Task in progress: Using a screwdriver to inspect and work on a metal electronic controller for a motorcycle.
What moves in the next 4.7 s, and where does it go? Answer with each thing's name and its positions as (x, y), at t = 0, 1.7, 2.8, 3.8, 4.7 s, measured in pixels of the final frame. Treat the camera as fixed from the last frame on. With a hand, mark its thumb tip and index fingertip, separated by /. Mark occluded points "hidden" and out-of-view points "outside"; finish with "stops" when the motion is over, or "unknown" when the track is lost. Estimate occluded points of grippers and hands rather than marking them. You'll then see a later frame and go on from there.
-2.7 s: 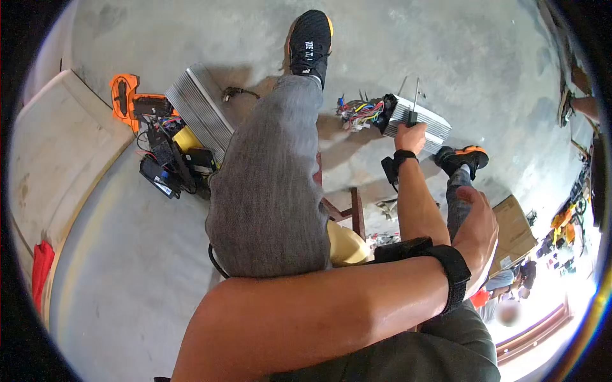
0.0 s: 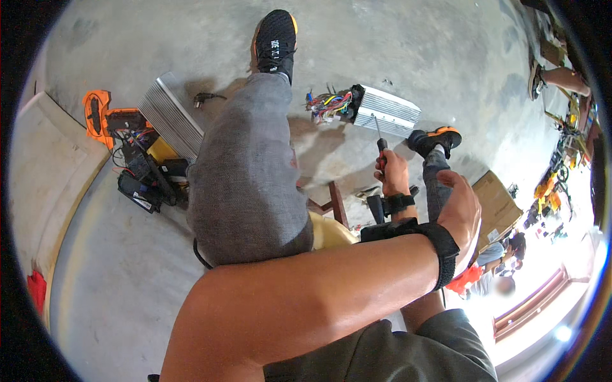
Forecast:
right hand: (386, 151)/(381, 156) (382, 143)/(371, 146) (405, 148)/(399, 149) (390, 145)/(403, 135) (384, 150)/(390, 136)

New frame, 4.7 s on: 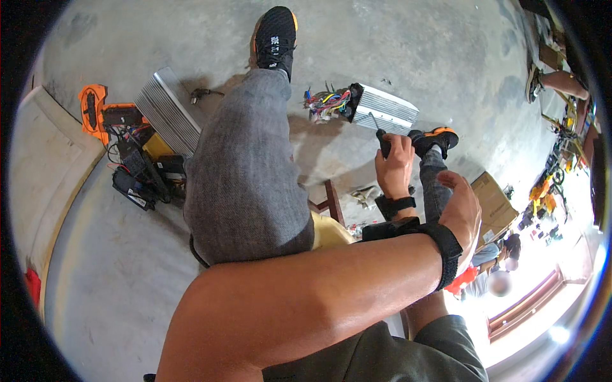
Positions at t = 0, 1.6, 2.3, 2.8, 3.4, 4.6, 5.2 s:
ribbed silver metal controller with coloured wires: (383, 108) (383, 108) (383, 108) (370, 104) (380, 118) (345, 118) (341, 120)
screwdriver with black and red handle: (381, 135) (367, 142) (468, 178) (466, 183) (470, 185) (386, 125) (359, 106)
left hand: (459, 221)/(458, 193) (450, 214)/(447, 188) (324, 96)/(316, 87) (323, 92)/(316, 76) (335, 120)/(331, 117) (330, 133)/(305, 122) (339, 133)/(321, 111)
right hand: (382, 149)/(389, 135) (368, 139)/(365, 149) (464, 192)/(455, 188) (463, 203)/(466, 192) (467, 205)/(470, 195) (372, 138)/(372, 135) (348, 127)/(352, 121)

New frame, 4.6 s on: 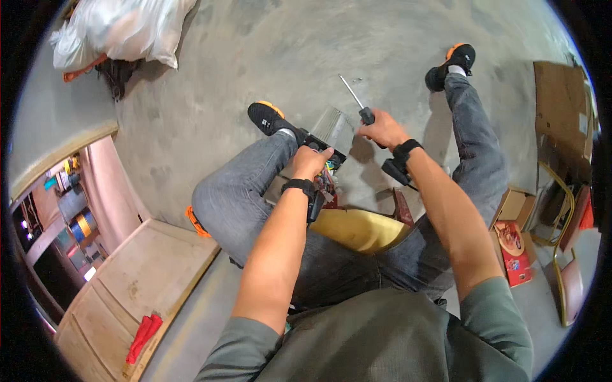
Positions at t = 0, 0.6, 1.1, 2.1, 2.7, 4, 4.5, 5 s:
screwdriver with black and red handle: (364, 112) (342, 116) (347, 113) (377, 136) (377, 134) stops
left hand: (332, 151)/(316, 156) (335, 147)/(314, 142) (338, 146)/(318, 141) (330, 148)/(309, 144) (331, 147)/(311, 144) (333, 146)/(309, 140) (333, 149)/(310, 133) (333, 145)/(309, 133)
right hand: (360, 131)/(365, 128) (345, 137)/(349, 130) (344, 133)/(352, 128) (393, 135)/(392, 132) (392, 127)/(391, 128) (396, 121)/(397, 125) (394, 127)/(396, 125) (397, 122)/(399, 126)

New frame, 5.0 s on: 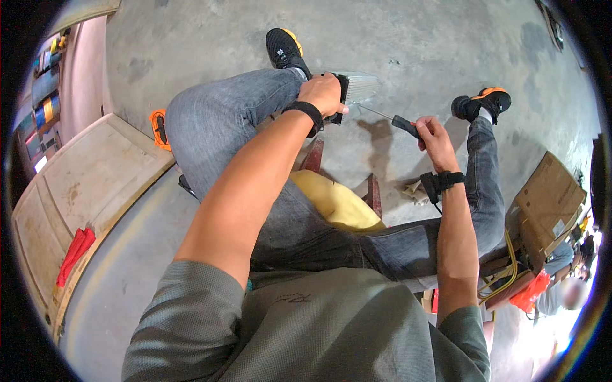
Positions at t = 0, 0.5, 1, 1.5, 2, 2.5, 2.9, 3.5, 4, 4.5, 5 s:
screwdriver with black and red handle: (395, 120) (397, 116) (397, 115) (400, 113) (399, 115) (396, 119) (395, 121) (398, 116) (398, 115) (388, 130) (370, 146)
right hand: (418, 123)/(417, 127) (422, 116)/(419, 121) (421, 117)/(420, 118) (430, 112)/(426, 112) (428, 117)/(426, 115) (415, 128)/(420, 122) (417, 123)/(419, 127) (427, 116)/(424, 116) (425, 117)/(422, 116) (408, 137)/(401, 142) (371, 162)/(370, 168)

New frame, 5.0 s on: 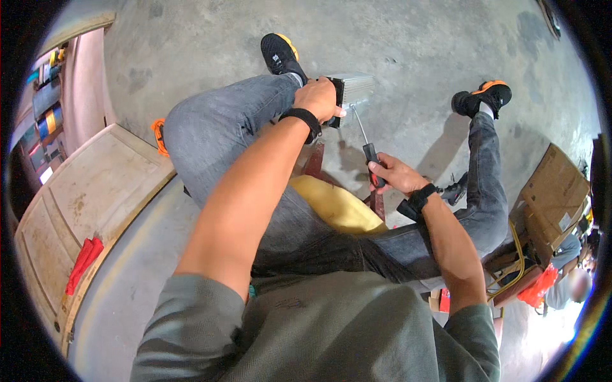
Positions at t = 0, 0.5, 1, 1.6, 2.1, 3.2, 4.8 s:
screwdriver with black and red handle: (368, 147) (380, 139) (384, 135) (371, 116) (339, 133) (377, 89) (375, 88)
left hand: (340, 115)/(320, 91) (342, 112)/(321, 93) (349, 112)/(328, 87) (354, 113)/(335, 88) (352, 104)/(336, 97) (353, 109)/(332, 92) (341, 101)/(334, 94)
right hand: (370, 163)/(369, 169) (391, 148)/(390, 162) (394, 143)/(391, 153) (366, 106)/(372, 122) (342, 115)/(333, 126) (361, 108)/(368, 106) (363, 108)/(370, 105)

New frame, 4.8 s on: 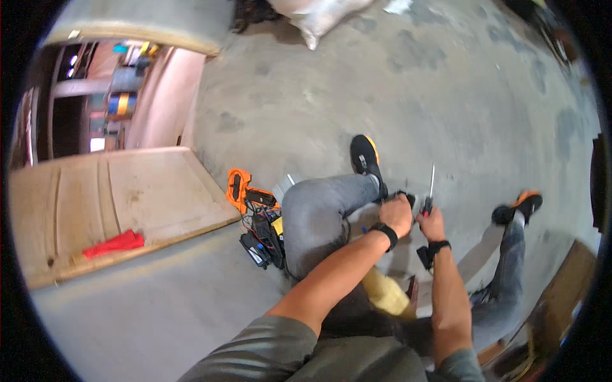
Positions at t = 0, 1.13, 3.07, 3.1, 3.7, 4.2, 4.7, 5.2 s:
ribbed silver metal controller with coloured wires: (413, 202) (406, 204) (421, 122) (421, 121) (428, 125) (428, 126) (434, 126) (424, 124)
screwdriver with black and red handle: (429, 199) (417, 220) (463, 224) (463, 222) (463, 218) (463, 218) (462, 217) (463, 211)
left hand: (402, 208)/(398, 200) (393, 221)/(382, 208) (424, 155)/(407, 122) (424, 154)/(407, 121) (431, 160)/(418, 125) (431, 160)/(415, 124) stops
right hand: (417, 215)/(423, 213) (418, 214)/(402, 219) (470, 247)/(471, 228) (469, 245)/(470, 226) (470, 240)/(469, 223) (475, 235)/(466, 225) (480, 229)/(469, 233) (491, 223)/(478, 231)

